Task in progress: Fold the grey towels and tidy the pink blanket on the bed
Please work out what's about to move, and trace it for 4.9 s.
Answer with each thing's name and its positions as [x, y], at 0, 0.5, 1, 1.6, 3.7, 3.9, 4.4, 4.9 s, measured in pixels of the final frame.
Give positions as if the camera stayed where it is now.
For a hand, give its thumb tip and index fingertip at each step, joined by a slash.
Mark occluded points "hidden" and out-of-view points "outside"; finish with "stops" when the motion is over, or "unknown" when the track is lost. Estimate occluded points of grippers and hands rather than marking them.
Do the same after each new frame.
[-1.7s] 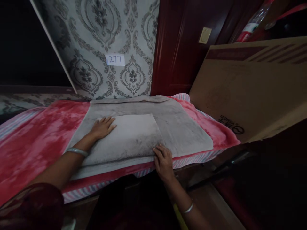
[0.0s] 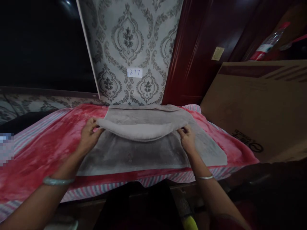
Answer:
small folded grey towel: [139, 131] [139, 141] [138, 145] stops
left hand: [106, 126]/[106, 126] [113, 116]/[111, 120] [117, 124]/[115, 121] [136, 135]/[133, 128] [108, 156]/[104, 145] [108, 156]/[104, 145] [127, 140]/[128, 131] [138, 135]/[135, 128]
right hand: [178, 127]/[176, 128] [169, 118]/[169, 124] [164, 124]/[164, 123] [149, 133]/[150, 127] [171, 155]/[170, 145] [171, 155]/[170, 145] [161, 138]/[160, 129] [150, 134]/[152, 128]

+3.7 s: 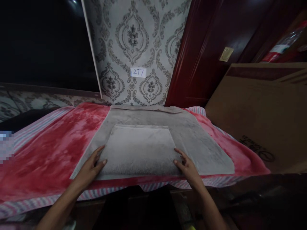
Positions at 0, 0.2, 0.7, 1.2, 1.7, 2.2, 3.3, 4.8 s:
left hand: [108, 159]/[104, 147] [108, 159]/[105, 147] [128, 143]/[129, 133] [139, 138]/[137, 129] [121, 130]/[118, 125] [132, 139]/[131, 130] [132, 139]/[131, 130] [166, 138]/[170, 137]
right hand: [174, 161]/[173, 150] [174, 161]/[173, 150] [163, 142]/[163, 132] [152, 136]/[154, 130] unknown

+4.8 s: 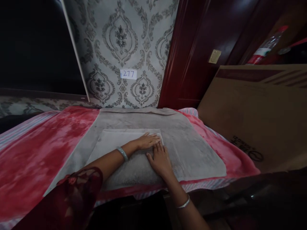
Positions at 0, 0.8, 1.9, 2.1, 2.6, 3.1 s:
left hand: [158, 143]/[162, 141] [139, 142]/[140, 131] [122, 187]/[134, 169] [125, 188]/[134, 167] [130, 185]/[136, 164] [98, 169]/[100, 154]
right hand: [147, 153]/[153, 143] [148, 152]/[154, 143] [148, 158]/[144, 148] [153, 152]/[152, 144] [149, 163]/[147, 151] [156, 157]/[156, 146]

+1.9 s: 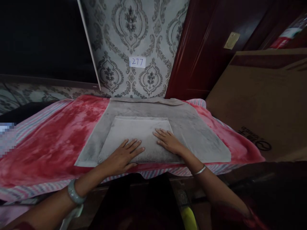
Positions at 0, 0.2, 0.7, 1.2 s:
left hand: [135, 163]/[145, 149] [138, 164]/[145, 148] [141, 163]/[147, 146] [114, 148]/[114, 137]
right hand: [157, 142]/[153, 133] [161, 137]/[160, 130] [158, 146]/[156, 136] [164, 141]/[164, 133]

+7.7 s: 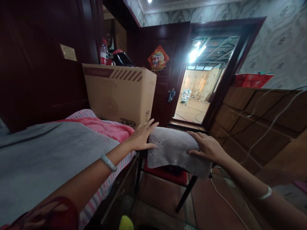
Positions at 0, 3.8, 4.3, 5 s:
large grey towel: [48, 160] outside [5, 227] outside
right hand: [186, 151]/[186, 133] [82, 133]/[86, 130] unknown

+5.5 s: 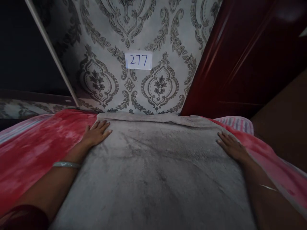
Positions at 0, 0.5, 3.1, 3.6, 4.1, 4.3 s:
large grey towel: [156, 166] [156, 166] [157, 181] [160, 184] [160, 177] [160, 175]
right hand: [215, 139]/[214, 133] [209, 141]/[209, 136] outside unknown

